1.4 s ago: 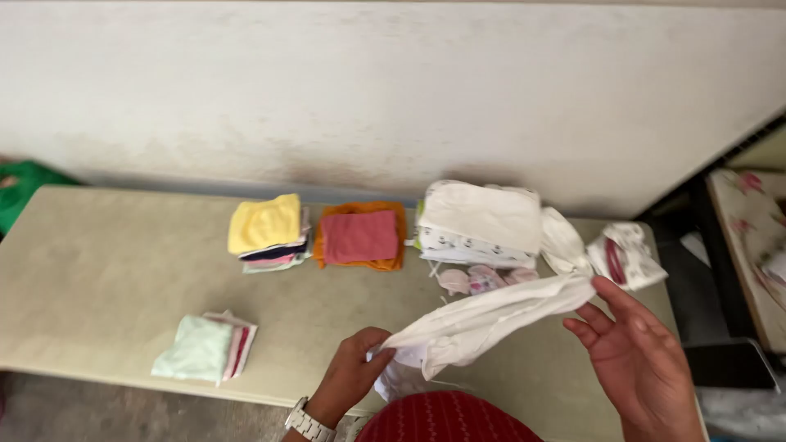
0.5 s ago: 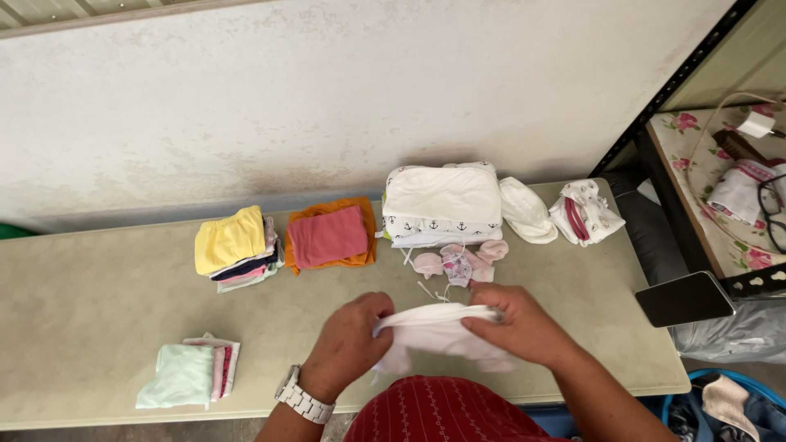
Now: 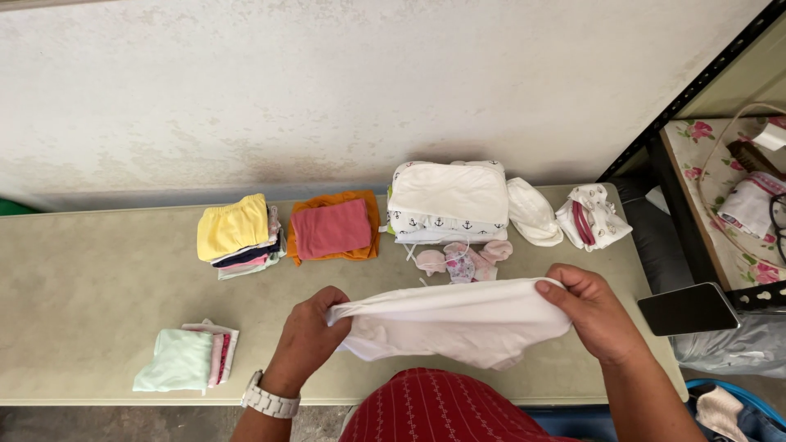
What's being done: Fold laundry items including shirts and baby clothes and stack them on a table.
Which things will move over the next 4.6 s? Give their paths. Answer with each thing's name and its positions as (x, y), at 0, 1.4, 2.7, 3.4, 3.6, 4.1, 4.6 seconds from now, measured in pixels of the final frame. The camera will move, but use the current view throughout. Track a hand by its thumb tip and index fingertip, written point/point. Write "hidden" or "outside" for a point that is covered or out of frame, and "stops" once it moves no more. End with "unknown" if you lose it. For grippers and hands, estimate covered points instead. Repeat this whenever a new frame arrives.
white baby shirt with ties: (448, 322) (447, 304) (445, 297) (421, 313) (420, 301) (437, 314) (447, 314)
left hand: (349, 319)/(347, 310) (422, 307)/(438, 291) (435, 330)/(449, 330) (407, 301)/(419, 284) (410, 301)/(420, 281) (415, 310)/(426, 291) (420, 311)/(425, 304)

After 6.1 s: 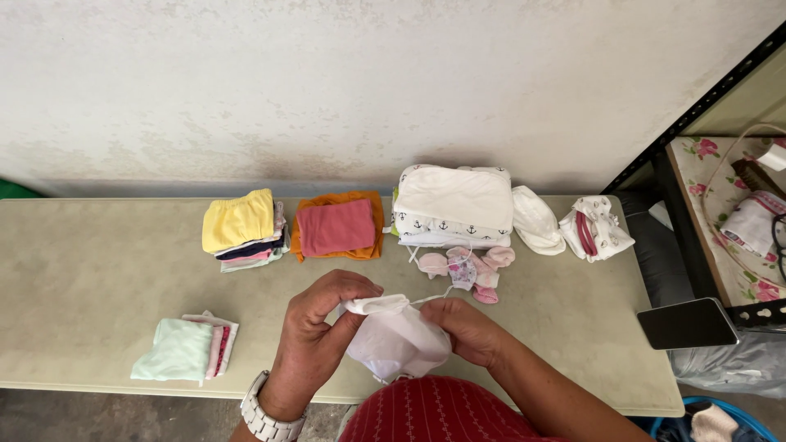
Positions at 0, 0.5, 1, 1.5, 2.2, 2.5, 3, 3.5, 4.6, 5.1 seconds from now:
white baby shirt with ties: (397, 338) (402, 294) (375, 298) (368, 302) (357, 294) (368, 305) (366, 297) stops
left hand: (367, 306)/(375, 295) (337, 309)/(341, 296) (283, 300)/(277, 294) (273, 317)/(266, 311) (311, 288)/(308, 272) (352, 372)/(357, 362) (359, 369)/(360, 355) (355, 358)/(354, 356) (354, 371)/(358, 363) (363, 371)/(360, 353)
right hand: (437, 297)/(420, 307) (465, 259)/(455, 247) (465, 251)/(461, 248) (454, 262)/(457, 253) (407, 256)/(408, 234) (422, 368)/(407, 354) (408, 294)/(411, 286) (411, 307)/(411, 296) (432, 323)/(428, 305) (417, 328)/(407, 309)

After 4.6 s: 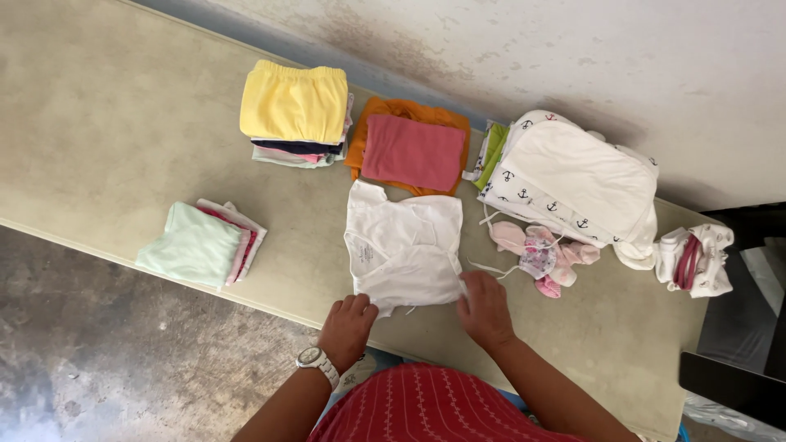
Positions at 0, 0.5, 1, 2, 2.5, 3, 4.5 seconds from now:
white baby shirt with ties: (405, 249) (404, 249) (405, 247) (414, 237) (404, 270) (409, 284) (387, 292)
left hand: (363, 322)/(369, 315) (374, 327)/(375, 306) (391, 323)/(394, 280) (382, 277)/(364, 245) (367, 297)/(346, 271) (361, 268)/(361, 265) (371, 285)/(379, 278)
right hand: (463, 299)/(465, 277) (446, 300)/(442, 276) (454, 281)/(460, 251) (456, 261)/(467, 242) (449, 271)/(457, 251) (459, 269)/(455, 259) (405, 288)/(413, 281)

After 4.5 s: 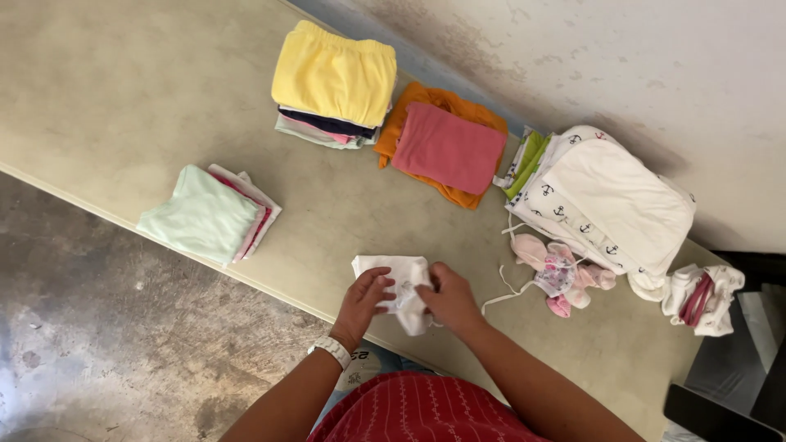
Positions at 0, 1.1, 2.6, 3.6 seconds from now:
white baby shirt with ties: (399, 289) (376, 281) (358, 295) (130, 212)
left hand: (385, 279)/(391, 272) (400, 317)/(381, 312) (350, 269)/(371, 288) (184, 216)/(176, 203)
right hand: (418, 287)/(426, 280) (397, 304)/(395, 266) (387, 309)/(385, 295) (407, 314)/(407, 309)

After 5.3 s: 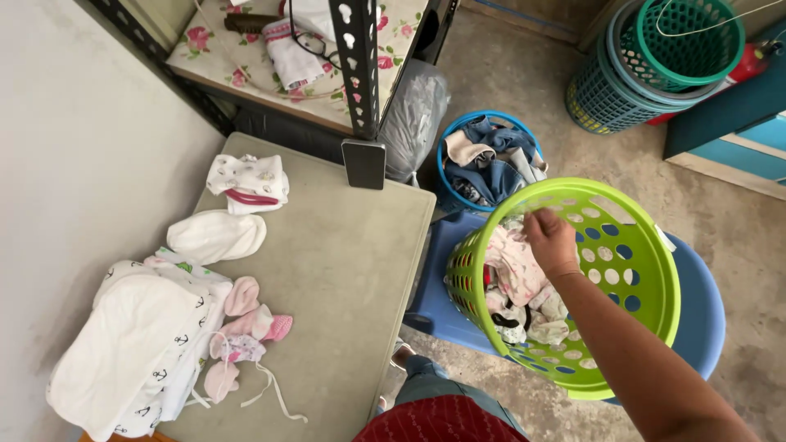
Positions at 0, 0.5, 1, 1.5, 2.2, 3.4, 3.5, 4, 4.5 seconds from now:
pink moon-print baby cloth: (516, 264) (513, 273) (519, 295) outside outside outside outside outside outside
right hand: (524, 218)/(521, 224) (499, 261)/(507, 257) (489, 262)/(486, 253) outside (259, 356)/(252, 344) (354, 389)/(346, 392) (365, 389)/(352, 390) (357, 403)/(348, 390) (337, 401)/(338, 393)

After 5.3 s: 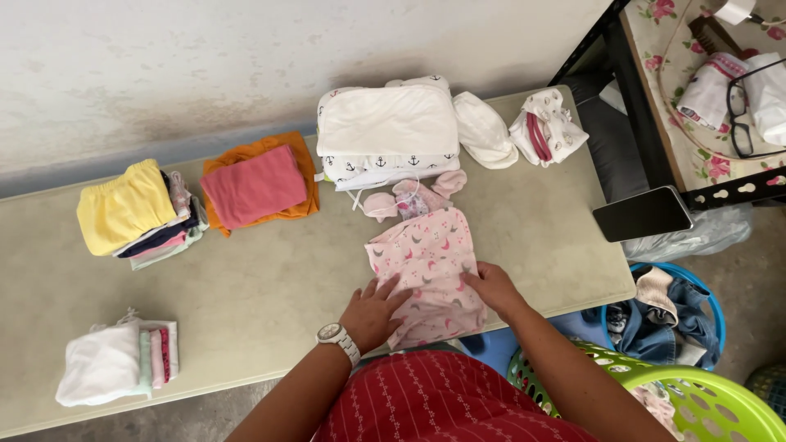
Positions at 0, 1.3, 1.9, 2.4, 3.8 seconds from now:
pink moon-print baby cloth: (427, 274) (405, 260) (302, 271) (341, 293) (374, 140)
left hand: (400, 323)/(412, 292) (309, 303)/(301, 285) (268, 353)/(269, 329) (347, 355)/(339, 310) (311, 155)/(300, 120)
right hand: (465, 272)/(461, 270) (436, 268)/(424, 245) (382, 296)/(365, 287) (399, 313)/(389, 308) (425, 144)/(452, 107)

